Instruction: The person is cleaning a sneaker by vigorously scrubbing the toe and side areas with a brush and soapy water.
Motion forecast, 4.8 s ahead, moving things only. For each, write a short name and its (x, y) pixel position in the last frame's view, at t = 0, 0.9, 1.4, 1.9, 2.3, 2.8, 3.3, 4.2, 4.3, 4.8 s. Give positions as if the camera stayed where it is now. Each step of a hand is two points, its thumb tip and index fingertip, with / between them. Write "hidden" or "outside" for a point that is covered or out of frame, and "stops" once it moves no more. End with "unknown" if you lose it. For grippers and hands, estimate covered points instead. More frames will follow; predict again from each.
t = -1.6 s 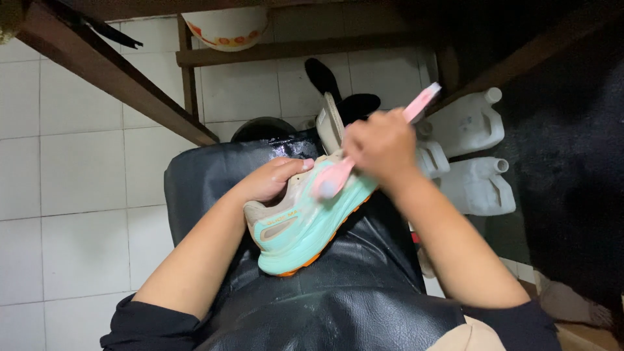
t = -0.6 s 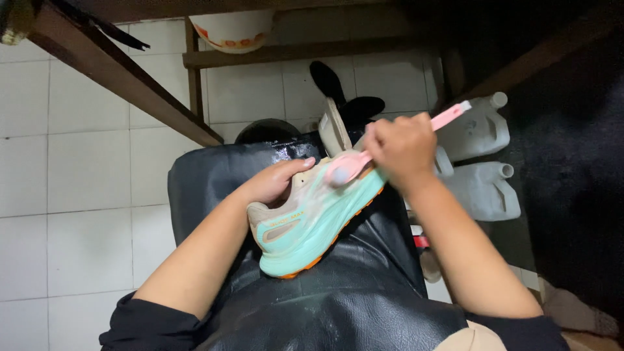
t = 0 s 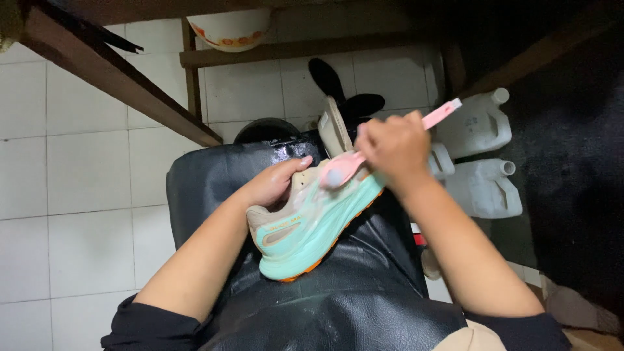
mint and beige sneaker: (314, 211) (317, 213) (319, 210) (317, 215) (317, 210) (316, 211) (307, 200) (313, 211) stops
pink long-handled brush: (388, 143) (375, 143) (394, 134) (384, 162) (405, 148) (389, 163) (388, 202) (386, 173) (383, 173) (367, 187)
left hand: (313, 159)/(315, 181) (299, 149)/(333, 186) (302, 144)/(336, 185) (317, 162)/(326, 184) (319, 171)/(325, 189) (314, 171)/(319, 192) (287, 157)/(289, 176) (313, 169)/(308, 189) stops
right hand: (362, 132)/(375, 141) (341, 133)/(357, 145) (364, 123)/(381, 139) (357, 150)/(367, 163) (380, 134)/(392, 153) (362, 148)/(372, 158) (368, 207)/(337, 182) (345, 194)/(338, 180) (341, 191)/(338, 182) (353, 196)/(357, 169)

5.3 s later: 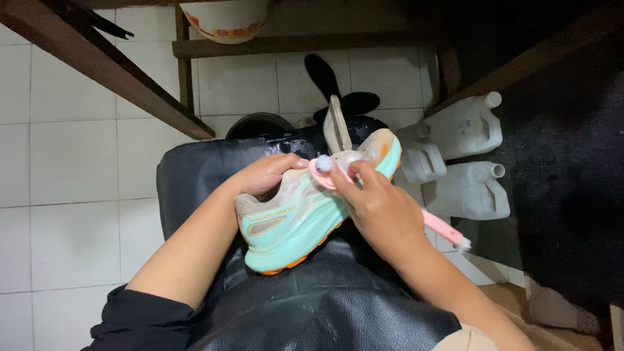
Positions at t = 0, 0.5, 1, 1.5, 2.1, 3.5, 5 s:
pink long-handled brush: (386, 203) (385, 213) (404, 213) (390, 210) (400, 216) (412, 158) (400, 146)
left hand: (306, 162)/(298, 180) (302, 163)/(298, 179) (299, 168)/(300, 185) (310, 186)/(321, 189) (307, 178)/(313, 191) (308, 178)/(307, 191) (305, 176)/(314, 185)
right hand: (345, 196)/(331, 173) (352, 209)/(325, 196) (357, 193)/(346, 177) (350, 198)/(343, 158) (349, 195)/(350, 170) (347, 161)/(364, 164) (347, 157)/(363, 164)

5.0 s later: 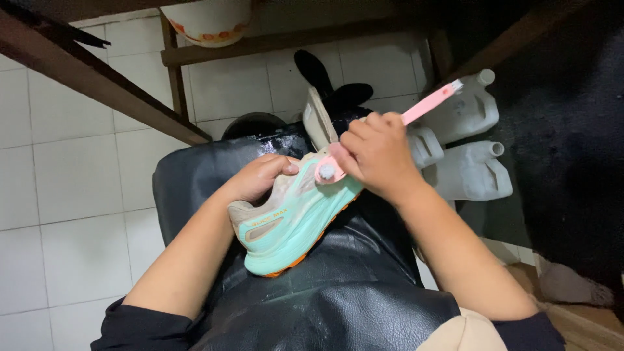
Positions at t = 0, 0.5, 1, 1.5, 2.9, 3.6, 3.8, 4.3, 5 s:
mint and beige sneaker: (303, 207) (304, 205) (301, 206) (295, 216) (304, 206) (301, 210) (303, 205) (297, 218) (301, 210)
pink long-handled brush: (386, 131) (399, 117) (375, 130) (350, 154) (392, 130) (376, 141) (391, 122) (348, 155) (383, 131)
left hand: (295, 169)/(305, 177) (295, 168)/(307, 177) (294, 169)/(305, 178) (296, 168)/(307, 179) (296, 167)/(300, 181) (299, 169)/(306, 183) (294, 165)/(307, 182) (287, 143)/(302, 165) (285, 129)/(327, 177)
right hand: (334, 147)/(352, 152) (330, 140)/(351, 144) (329, 152)/(334, 159) (294, 180)/(307, 182) (338, 144)/(350, 150) (320, 158)/(329, 169) (337, 135)/(354, 144) (293, 175)/(310, 180) (335, 143)/(345, 156)

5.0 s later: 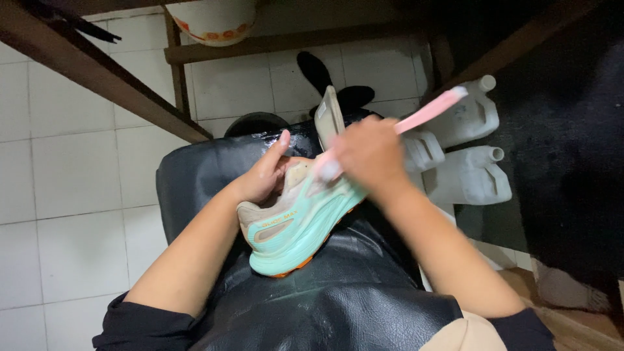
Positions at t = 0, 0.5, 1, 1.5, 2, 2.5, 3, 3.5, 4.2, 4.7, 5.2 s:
mint and beige sneaker: (307, 209) (303, 219) (306, 207) (306, 212) (307, 207) (301, 224) (304, 212) (305, 208) (288, 209) (293, 214) (294, 217)
pink long-handled brush: (388, 133) (358, 150) (379, 124) (356, 145) (389, 129) (348, 165) (379, 145) (395, 141) (439, 131) (413, 142) (386, 151)
left hand: (293, 128)/(333, 176) (288, 137)/(323, 180) (286, 125)/(332, 184) (286, 129)/(318, 181) (279, 126)/(327, 184) (278, 134)/(322, 179) (282, 127)/(333, 182) (310, 135)/(337, 178) (293, 187)/(309, 183) (302, 151)/(330, 179) (300, 142)/(330, 175)
right hand: (340, 144)/(350, 157) (292, 166)/(305, 174) (323, 134)/(339, 146) (300, 154)/(312, 162) (337, 135)/(348, 145) (295, 180)/(310, 188) (323, 152)/(337, 164) (344, 153)/(353, 164) (387, 132)/(399, 151) (361, 154)/(372, 163) (335, 165)/(346, 177)

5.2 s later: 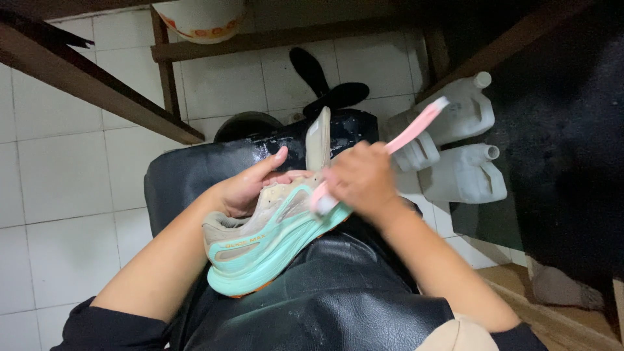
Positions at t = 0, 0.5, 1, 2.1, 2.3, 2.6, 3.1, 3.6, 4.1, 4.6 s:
pink long-handled brush: (378, 155) (398, 140) (364, 155) (365, 151) (391, 141) (389, 139) (400, 143) (367, 160) (390, 136) (357, 155)
left hand: (288, 148)/(321, 180) (293, 153)/(324, 184) (285, 144)/(321, 184) (285, 141)/(321, 184) (287, 141)/(323, 186) (282, 140)/(319, 184) (281, 138)/(323, 180) (280, 136)/(325, 179) (274, 137)/(323, 180) (279, 134)/(326, 179)
right hand: (326, 170)/(337, 181) (351, 165)/(363, 170) (314, 172)/(325, 179) (313, 166)/(326, 175) (341, 159)/(358, 166) (339, 154)/(354, 163) (352, 152)/(366, 157) (317, 175)/(331, 183) (344, 147)/(361, 156) (309, 169)/(322, 179)

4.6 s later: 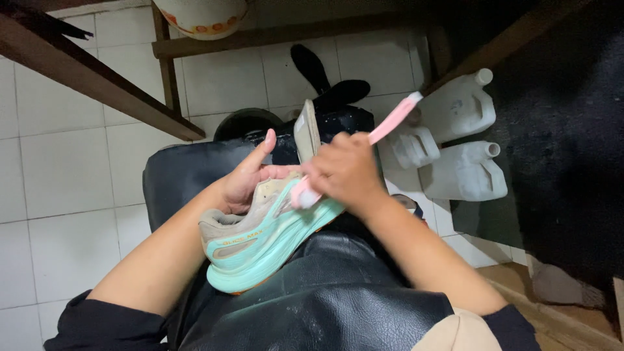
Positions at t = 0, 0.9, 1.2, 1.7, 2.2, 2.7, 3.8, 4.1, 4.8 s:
pink long-handled brush: (356, 151) (391, 130) (378, 136) (393, 196) (371, 202) (394, 205) (372, 193) (368, 189) (396, 194)
left hand: (277, 130)/(325, 176) (271, 129)/(319, 175) (269, 128)/(318, 173) stops
right hand: (308, 165)/(320, 176) (344, 140)/(362, 153) (331, 147)/(345, 153) (350, 185)/(353, 168) (337, 195)/(330, 193) (348, 201)/(345, 204) (341, 191)/(324, 193) (340, 189)/(320, 189) (354, 192)/(341, 190)

